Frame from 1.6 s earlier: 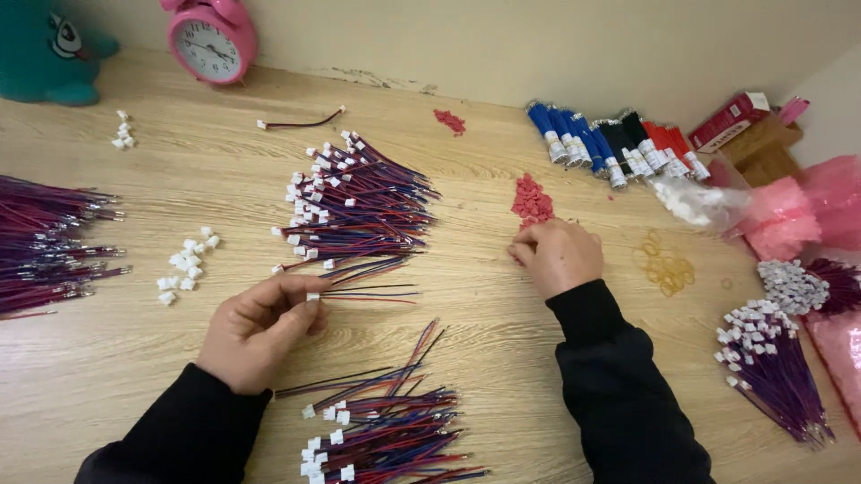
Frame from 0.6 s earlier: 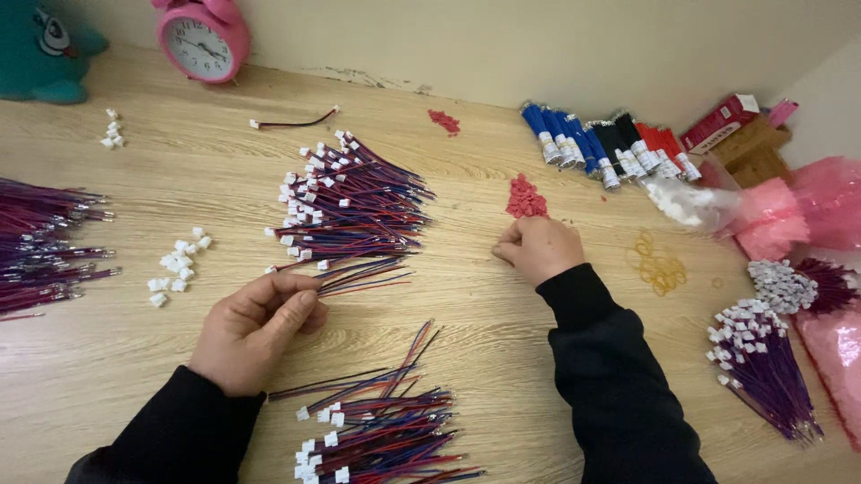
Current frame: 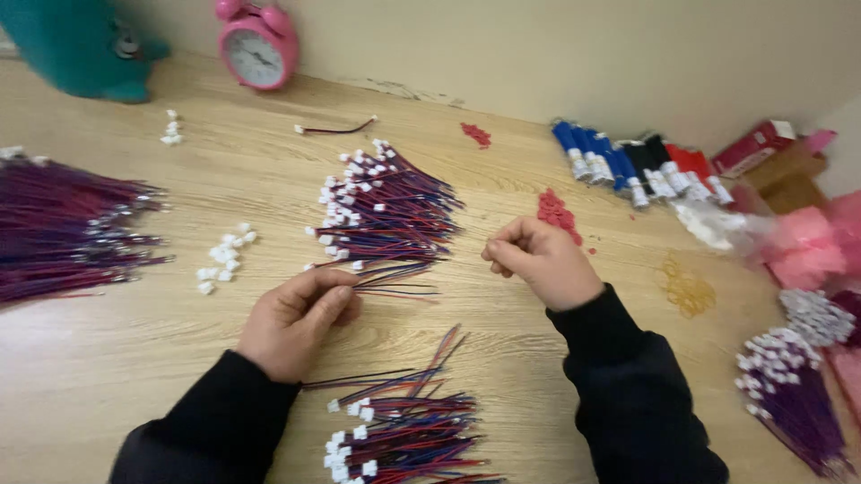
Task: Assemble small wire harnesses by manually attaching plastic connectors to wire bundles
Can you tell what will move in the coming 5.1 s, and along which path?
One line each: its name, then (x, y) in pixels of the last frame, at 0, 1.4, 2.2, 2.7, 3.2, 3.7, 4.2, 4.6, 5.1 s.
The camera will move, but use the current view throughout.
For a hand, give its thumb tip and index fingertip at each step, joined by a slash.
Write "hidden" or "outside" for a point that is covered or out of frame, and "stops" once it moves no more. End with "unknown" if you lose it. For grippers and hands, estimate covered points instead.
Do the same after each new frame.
wire harness with white connector: (394, 289) (368, 283) (365, 286) (366, 285) (362, 286) (364, 286) (365, 292) (375, 292) (381, 297)
small red plastic clip: (487, 251) hidden (342, 288) (341, 289) (341, 287) (342, 286) hidden hidden hidden
left hand: (348, 292)/(357, 279) (340, 281)/(335, 254) (336, 284)/(331, 255) (335, 284)/(328, 252) (331, 283)/(325, 251) (334, 284)/(330, 254) (341, 290)/(336, 254) (343, 296)/(339, 256) (348, 306)/(346, 262)
right hand: (491, 249)/(493, 244) (344, 291)/(339, 282) (343, 293)/(335, 281) (342, 293)/(335, 278) (345, 290)/(337, 280) (347, 291)/(340, 284) (344, 295)/(340, 292) (350, 300)/(345, 290) (349, 310)/(344, 305)

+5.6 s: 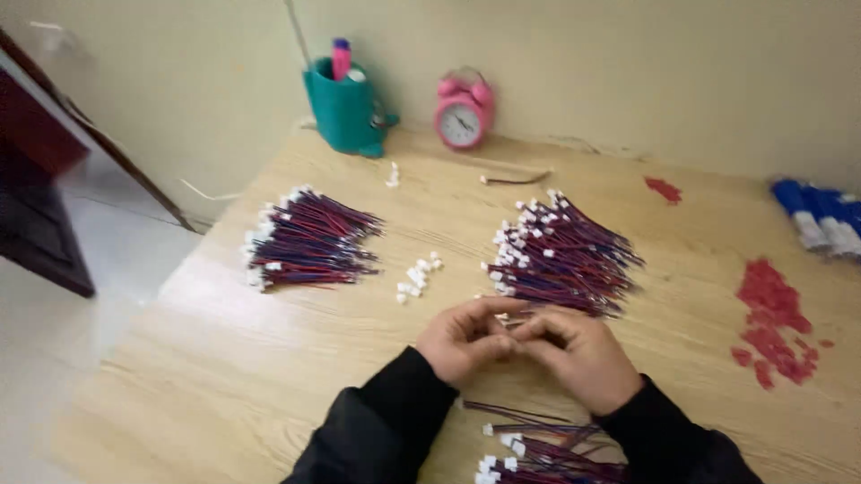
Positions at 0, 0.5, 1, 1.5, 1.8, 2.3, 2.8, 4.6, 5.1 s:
wire harness with white connector: (530, 333) (534, 335) (537, 341) (589, 309) stops
wire harness with white connector: (514, 413) (514, 413) (514, 413) (491, 375) (459, 307) (524, 308) (551, 311) (563, 323) (546, 324)
bundle of red and blue wires: (552, 460) (552, 460) (552, 460) outside (543, 479) (540, 478) (529, 436) (566, 439) (566, 439)
left hand: (515, 342)/(523, 306) (511, 335)/(516, 305) (457, 402)/(466, 369) (446, 370)/(447, 358) (423, 327)/(420, 321) (476, 296)/(484, 294) (512, 313)/(510, 299) (524, 312)/(527, 303) (525, 318)/(526, 316)
right hand: (514, 344)/(512, 342) (518, 339)/(510, 330) (547, 336)/(540, 327) outside/(541, 428) (548, 476)/(552, 402) (560, 342)/(562, 313) outside/(533, 412) unknown

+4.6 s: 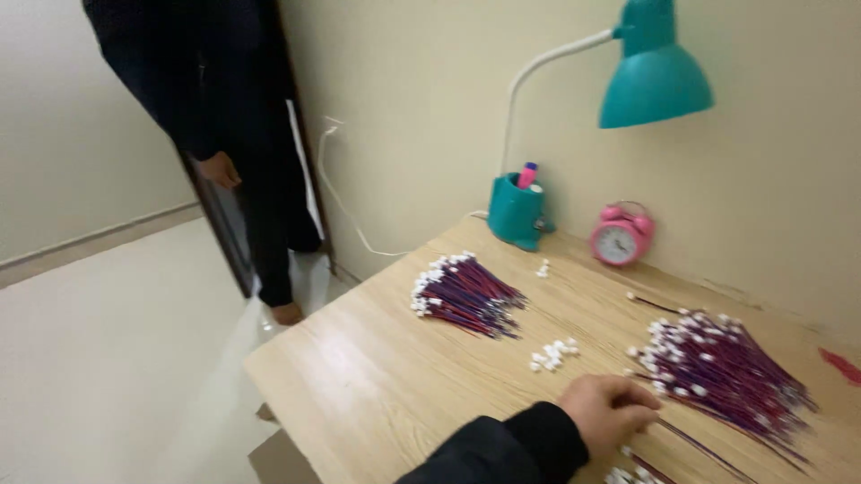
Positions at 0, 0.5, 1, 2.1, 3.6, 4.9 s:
wire harness with white connector: (697, 445) (679, 431) (694, 439) (702, 444) (704, 454) (696, 451)
left hand: (653, 415)/(657, 408) (655, 418)/(655, 419) (661, 422)/(658, 405) (661, 424)/(657, 401) stops

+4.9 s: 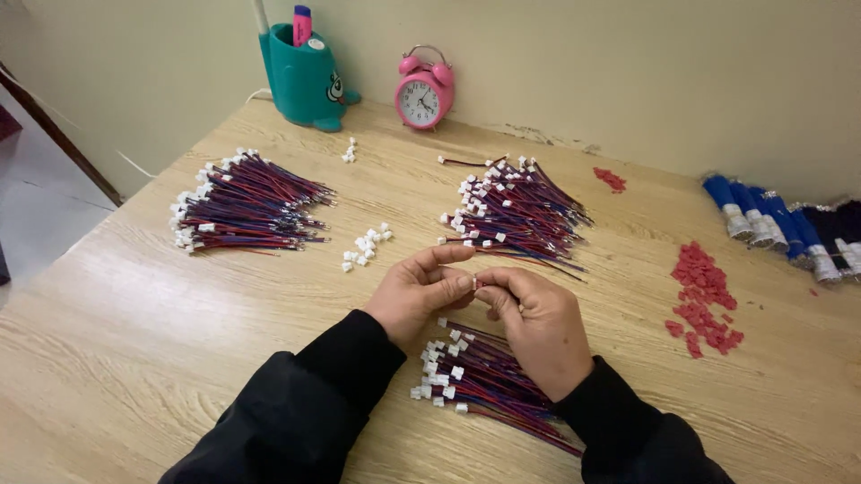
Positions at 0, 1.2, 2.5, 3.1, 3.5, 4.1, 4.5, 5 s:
wire harness with white connector: (498, 294) (499, 293) (506, 292) (510, 293) (511, 295) (515, 272) stops
wire harness with white connector: hidden hidden hidden (485, 334) (485, 334) (485, 334) (473, 328) (545, 307)
left hand: (474, 281)/(471, 253) (472, 277)/(477, 283) (472, 281)/(476, 283) (472, 281)/(477, 289) (480, 285)/(482, 291) (473, 272)/(468, 245) (458, 273)/(465, 261) (469, 301)/(474, 288)
right hand: (479, 283)/(475, 281) (478, 285)/(474, 276) (483, 286)/(477, 277) (481, 292)/(480, 280) (480, 295)/(482, 284) (490, 327)/(492, 315) (493, 323)/(505, 328) (584, 304)/(585, 307)

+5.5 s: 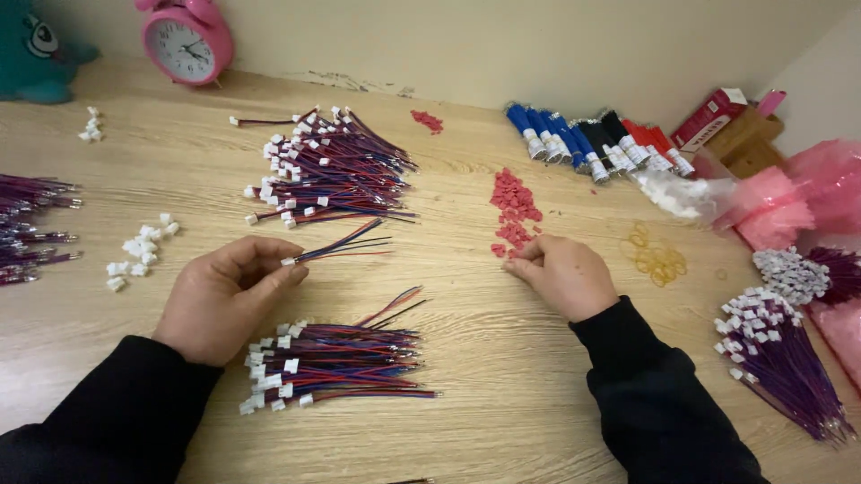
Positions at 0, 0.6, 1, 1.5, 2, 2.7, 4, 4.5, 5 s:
wire harness with white connector: (344, 251) (333, 250) (334, 250) (337, 241) (310, 244) (330, 258) (341, 268) (340, 268) (353, 270)
small red plastic clip: hidden hidden (525, 240) (392, 248) (308, 247) (303, 260) (298, 272) (292, 275) hidden
left hand: (301, 273)/(302, 261) (292, 269)/(297, 251) (291, 256)/(302, 238) (303, 253)/(309, 232) (308, 251)/(312, 235) (307, 257)/(301, 224) (309, 266)/(300, 228) (303, 267)/(295, 229) (312, 278)/(314, 244)
right hand: (509, 263)/(522, 265) (541, 249)/(542, 255) (530, 246)/(527, 229) (388, 264)/(386, 234) (302, 252)/(295, 237) (301, 266)/(292, 254) (290, 277)/(288, 262) (290, 275)/(286, 262) (303, 280)/(304, 271)

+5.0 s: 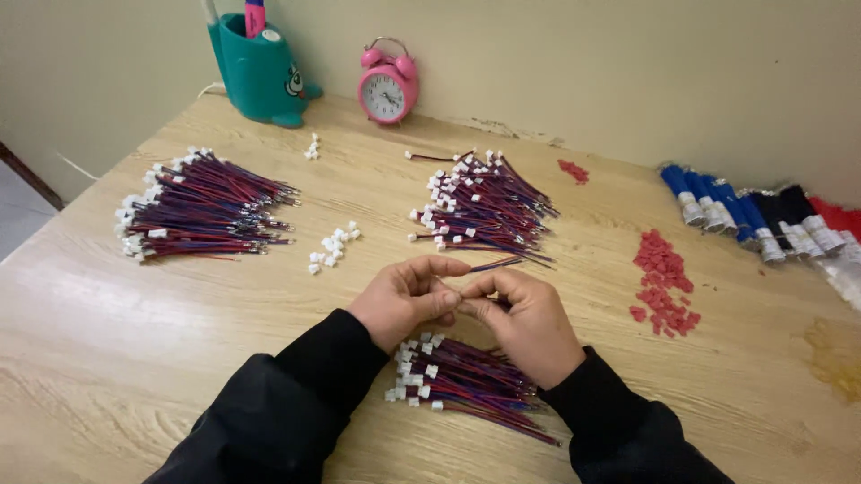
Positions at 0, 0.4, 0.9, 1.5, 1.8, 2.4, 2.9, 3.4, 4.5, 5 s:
wire harness with white connector: (492, 301) (494, 293) (466, 267) (475, 261) stops
wire harness with white connector: hidden hidden hidden (461, 335) (464, 322) (473, 324) (489, 335) (494, 327) stops
left hand: (459, 300)/(463, 270) (459, 290)/(459, 256) (455, 279)/(453, 243) (455, 280)/(466, 285) (460, 303)/(470, 300) (452, 322)/(462, 314) (448, 310)/(457, 304) (449, 307)/(457, 299) stops
right hand: (458, 301)/(460, 293) (462, 291)/(459, 287) (462, 292)/(456, 279) (454, 353)/(469, 340) (461, 349)/(465, 326) (491, 324)/(493, 311) (634, 314)/(644, 314) (638, 302)/(639, 300) (635, 306)/(641, 305) (640, 312)/(647, 311)

